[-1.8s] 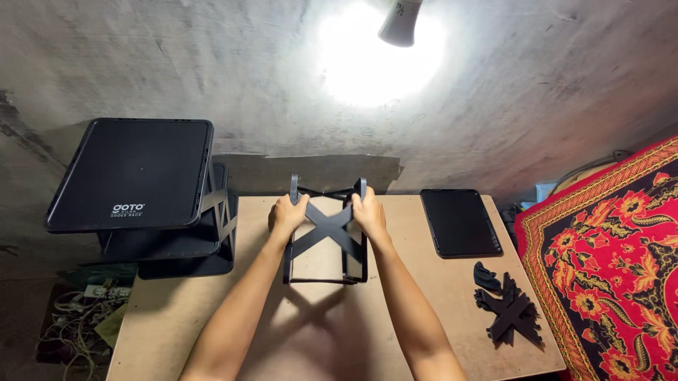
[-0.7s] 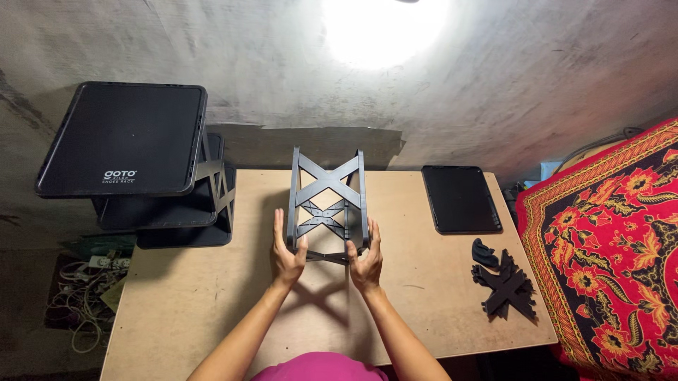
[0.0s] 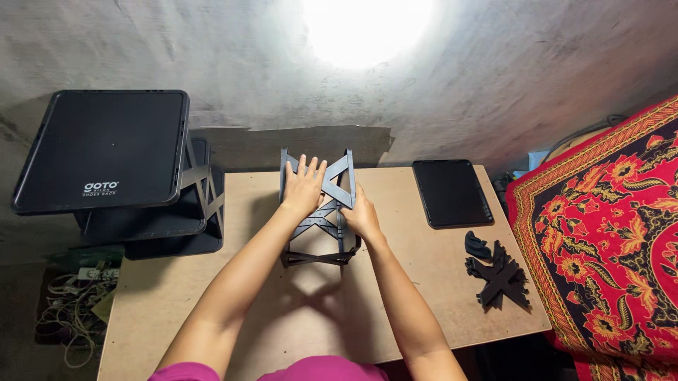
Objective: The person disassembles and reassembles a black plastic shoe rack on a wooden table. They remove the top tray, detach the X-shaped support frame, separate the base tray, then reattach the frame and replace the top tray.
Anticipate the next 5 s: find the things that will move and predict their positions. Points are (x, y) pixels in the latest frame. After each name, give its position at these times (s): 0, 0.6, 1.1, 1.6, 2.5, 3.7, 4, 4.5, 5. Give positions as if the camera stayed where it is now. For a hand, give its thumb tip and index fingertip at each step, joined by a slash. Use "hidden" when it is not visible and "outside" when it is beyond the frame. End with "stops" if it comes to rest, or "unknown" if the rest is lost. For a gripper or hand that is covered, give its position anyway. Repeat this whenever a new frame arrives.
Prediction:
black plastic tray: (350, 207) (350, 207) (349, 209) (358, 215) (388, 190) (422, 191) (423, 195) (441, 189) (441, 189)
left hand: (319, 194)/(325, 161) (314, 186)/(321, 164) (315, 190)/(323, 166) (305, 193)/(314, 165) (387, 174)/(387, 180) (397, 196)/(386, 187) (407, 200)/(390, 186) (423, 181)/(413, 161) (301, 195)/(277, 165)
right hand: (342, 208)/(356, 181) (346, 210)/(351, 183) (345, 170)/(348, 159) (357, 180)/(357, 163) (403, 219)/(408, 203) (456, 205)/(457, 202) (456, 205)/(460, 201) (438, 194)/(439, 181) (350, 194)/(352, 168)

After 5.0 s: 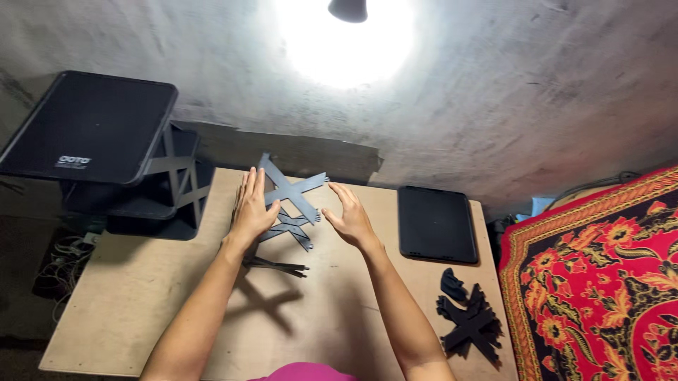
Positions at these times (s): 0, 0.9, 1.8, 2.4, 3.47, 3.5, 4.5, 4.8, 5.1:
black plastic tray: (250, 212) (265, 214) (266, 219) (268, 219) (264, 216) (265, 215) (271, 217) stops
black X-shaped brace: (290, 190) (304, 200) (304, 206) (307, 207) (304, 203) (305, 204) (311, 208) (310, 209) (313, 216)
left hand: (279, 201)/(260, 168) (266, 223)/(265, 194) (283, 188)/(284, 157) (284, 189)/(288, 156) (263, 225)/(267, 197) (263, 224)/(267, 197) (285, 192)/(290, 162) (287, 192)/(295, 162) (286, 194)/(296, 164)
right hand: (324, 210)/(333, 184) (303, 213)/(301, 182) (297, 218)/(301, 189) (303, 220)/(307, 195) (304, 214)/(303, 188) (304, 214)/(304, 189) (304, 219)/(314, 197) (306, 221)/(311, 196) (306, 224)/(318, 204)

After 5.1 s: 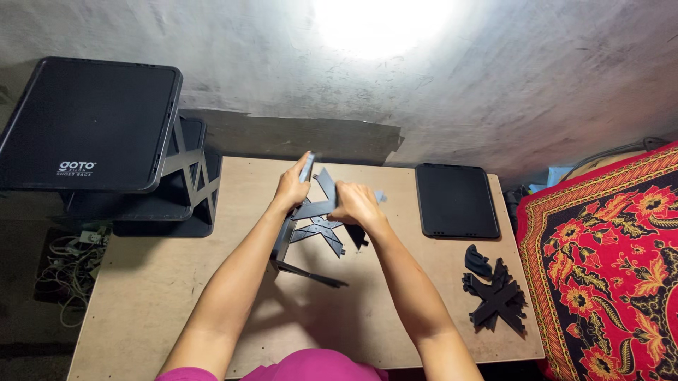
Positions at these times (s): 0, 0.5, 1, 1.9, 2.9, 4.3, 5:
black X-shaped brace: (338, 206) (340, 210) (340, 212) (446, 254) (503, 291) (499, 302) (499, 302)
black X-shaped brace: (310, 275) (310, 275) (310, 275) (310, 275) (310, 275) (314, 242) (328, 219)
black X-shaped brace: (320, 226) (320, 226) (320, 226) (320, 226) (320, 226) hidden (306, 267)
left hand: (303, 185)/(310, 152) (307, 185)/(314, 153) (305, 186)/(312, 153) (415, 260)/(421, 245) (472, 297)/(465, 270) (280, 220)/(280, 196) (300, 201)/(300, 169)
right hand: (331, 216)/(340, 193) (329, 223)/(342, 199) (329, 222)/(342, 198) (420, 257)/(441, 223) (488, 298)/(497, 287) (322, 247)/(321, 239) (313, 224)/(318, 190)

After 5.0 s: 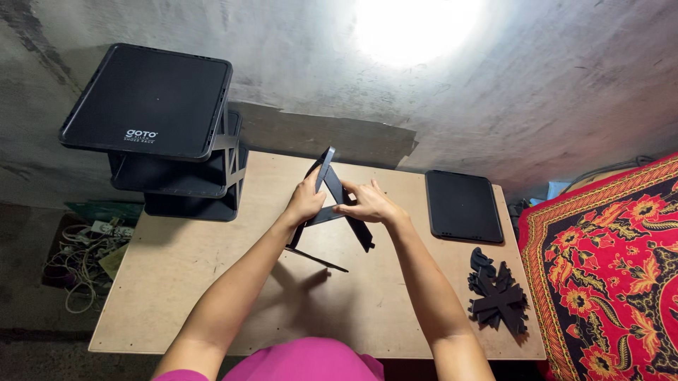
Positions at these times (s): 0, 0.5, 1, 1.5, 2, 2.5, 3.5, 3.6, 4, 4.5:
black plastic tray: (310, 198) (308, 201) (305, 201) (307, 200) (303, 199) (291, 203) stops
black X-shaped brace: (346, 207) (345, 206) (348, 207) (346, 209) (358, 220) (416, 253) (492, 295) (494, 298) stops
black X-shaped brace: (316, 259) (314, 262) (308, 264) (308, 264) (308, 262) (280, 258) (280, 258) (280, 258) (280, 258) (305, 266)
left hand: (320, 191)/(322, 161) (318, 190)/(322, 158) (312, 196)/(319, 166) (315, 193)/(321, 161) (316, 186)/(317, 148) (392, 258)/(397, 240) (465, 307)/(460, 282) (464, 303)/(459, 278) (420, 251)/(416, 224) (322, 210)/(309, 184)
right hand: (334, 210)/(339, 182) (338, 219)/(340, 181) (343, 218)/(340, 181) (335, 220)/(340, 180) (346, 233)/(356, 192) (400, 256)/(416, 221) (491, 311)/(505, 299) (488, 306)/(500, 294) (434, 260)/(441, 241) (306, 260)/(307, 239)

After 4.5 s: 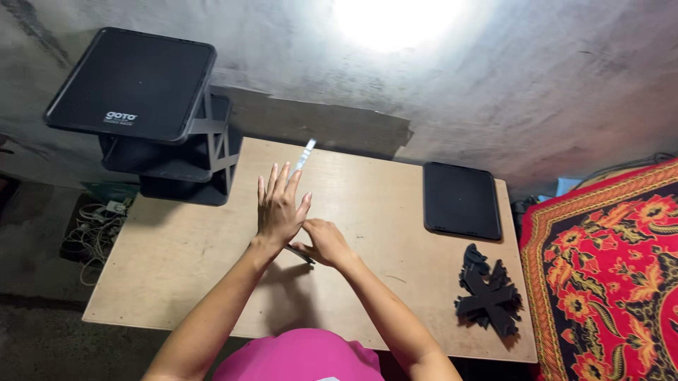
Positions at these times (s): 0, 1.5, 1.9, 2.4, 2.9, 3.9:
black X-shaped brace: (300, 254) (328, 212) stops
left hand: (309, 197)/(297, 170) (298, 199)/(301, 173) stops
right hand: (294, 246)/(296, 226) (310, 230)/(318, 180) (317, 223)/(317, 185) (319, 223)/(317, 183) (324, 226)/(323, 192) (325, 220)/(318, 185)

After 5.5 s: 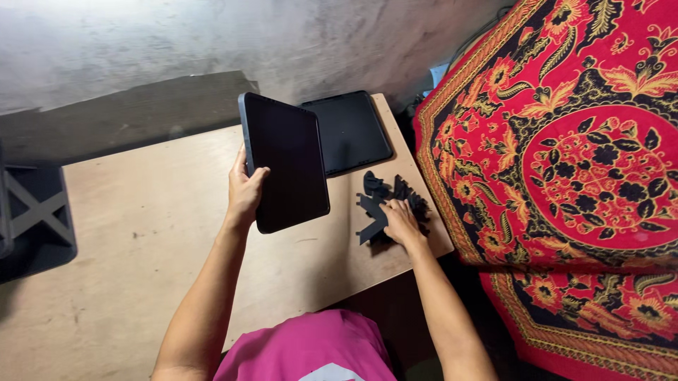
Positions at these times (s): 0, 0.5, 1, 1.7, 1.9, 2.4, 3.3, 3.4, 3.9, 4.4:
black plastic tray: (286, 162) (336, 141) (347, 123) (340, 129) stops
black three-tier shoe rack with logo: (30, 217) (30, 217) (30, 217) (30, 217) (30, 217) (30, 217) (30, 217) (31, 179) (79, 168) (143, 188)
left hand: (267, 170)/(255, 135) (301, 149)/(292, 127) (311, 147)/(300, 151) (319, 168)/(298, 158) (311, 182)/(289, 165) (210, 207)/(176, 188) outside outside outside (66, 222)/(41, 188)
right hand: (387, 228)/(381, 202) (384, 159)/(377, 152) (385, 140)/(382, 133) (364, 148)/(369, 140) (355, 166)/(357, 157) (252, 201)/(256, 178) outside outside (93, 195)/(86, 174) (212, 213)/(203, 194)

